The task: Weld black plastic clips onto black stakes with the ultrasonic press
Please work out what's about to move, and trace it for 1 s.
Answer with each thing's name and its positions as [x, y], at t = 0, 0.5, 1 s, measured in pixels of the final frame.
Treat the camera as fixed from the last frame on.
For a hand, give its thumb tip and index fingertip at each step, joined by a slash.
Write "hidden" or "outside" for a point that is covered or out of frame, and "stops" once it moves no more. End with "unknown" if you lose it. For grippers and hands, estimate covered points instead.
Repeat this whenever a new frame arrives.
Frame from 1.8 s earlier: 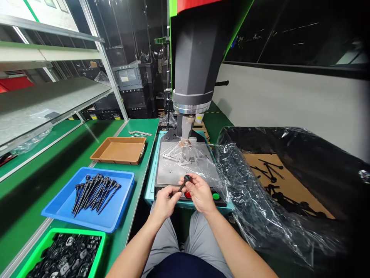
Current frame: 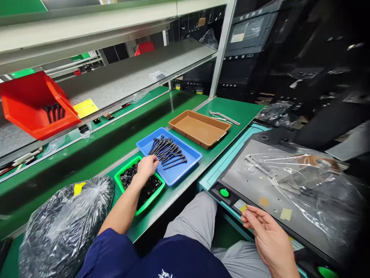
left hand: [158, 164]/[158, 165] [151, 179]/[150, 177] [150, 175]/[148, 174]
right hand: [244, 211]/[245, 207] [233, 213]/[232, 209] [243, 224]/[238, 221]

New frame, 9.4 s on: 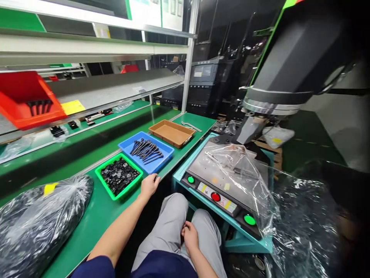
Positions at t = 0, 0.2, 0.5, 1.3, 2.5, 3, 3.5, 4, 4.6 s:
small black plastic clip: hidden hidden hidden hidden hidden [163, 167] [205, 178] [186, 177] hidden
left hand: [159, 178]/[158, 176] [159, 179]/[157, 178] [158, 181]/[158, 178] [153, 159]/[154, 156] [129, 170]/[131, 168] [162, 167]/[162, 166] [205, 179]/[206, 174] [190, 179]/[190, 175] [130, 170]/[129, 165]

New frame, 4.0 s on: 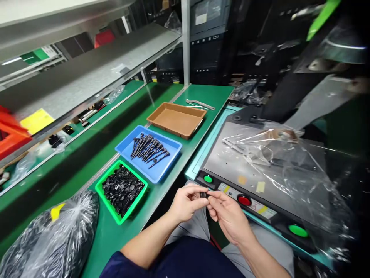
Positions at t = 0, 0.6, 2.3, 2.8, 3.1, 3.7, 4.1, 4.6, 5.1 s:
black plastic stake: [160, 160] [156, 164] hidden hidden hidden [266, 232] [254, 229] [253, 225] [256, 222]
small black plastic clip: [203, 195] hidden [285, 253] [280, 232] [278, 219] [254, 216] [259, 224] [257, 221] [264, 220]
left hand: [210, 202]/[209, 190] [129, 190]/[128, 181] [296, 264]/[280, 250] [286, 244]/[275, 231] [283, 227]/[274, 214] [258, 226]/[254, 215] [254, 228]/[256, 221] [259, 226]/[257, 219] [262, 228]/[266, 223]
right hand: [209, 196]/[207, 195] [156, 162]/[155, 163] unknown

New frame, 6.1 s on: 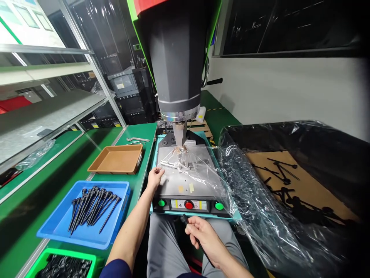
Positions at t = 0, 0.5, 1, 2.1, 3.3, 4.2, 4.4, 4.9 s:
black plastic stake: [195, 236] [184, 222] [176, 179] [179, 157] stops
small black plastic clip: [184, 219] [174, 204] hidden hidden hidden hidden hidden hidden
left hand: [165, 170]/[162, 170] [162, 174]/[164, 175] [162, 178]/[162, 178] [167, 175]/[165, 175] [164, 178]/[160, 180] [161, 181]/[157, 183] [160, 182]/[157, 185] [153, 188]/[150, 194]
right hand: [186, 223]/[186, 225] [175, 209]/[175, 207] [179, 165]/[180, 163] [179, 150]/[179, 145] [195, 187]/[193, 166] [215, 176]/[210, 174] [214, 177]/[209, 175] [212, 197]/[211, 195]

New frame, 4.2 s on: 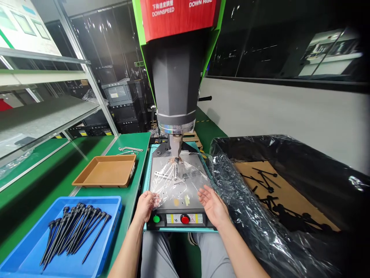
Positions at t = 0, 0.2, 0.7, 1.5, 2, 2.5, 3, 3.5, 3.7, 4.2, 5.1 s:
black plastic stake: [176, 168] [176, 168] [176, 168] [176, 168] [176, 168] [176, 168] [176, 168] [176, 168] [176, 168] [177, 168] [180, 214]
left hand: [157, 194]/[152, 197] [156, 196]/[152, 198] [147, 202]/[144, 209] [156, 218]/[147, 212] [150, 206]/[146, 201] [162, 184]/[156, 181] [155, 185]/[154, 188] [154, 184]/[154, 186] [155, 183]/[155, 184] [159, 182]/[158, 183] [156, 189]/[155, 190]
right hand: [210, 188]/[205, 186] [210, 189]/[205, 187] [209, 210]/[207, 208] [217, 220]/[218, 224] [209, 224]/[208, 227] [209, 200]/[212, 195] [211, 204]/[214, 197] [183, 193]/[182, 194] [182, 169]/[182, 164] [176, 160]/[175, 158] [186, 206]/[181, 201]

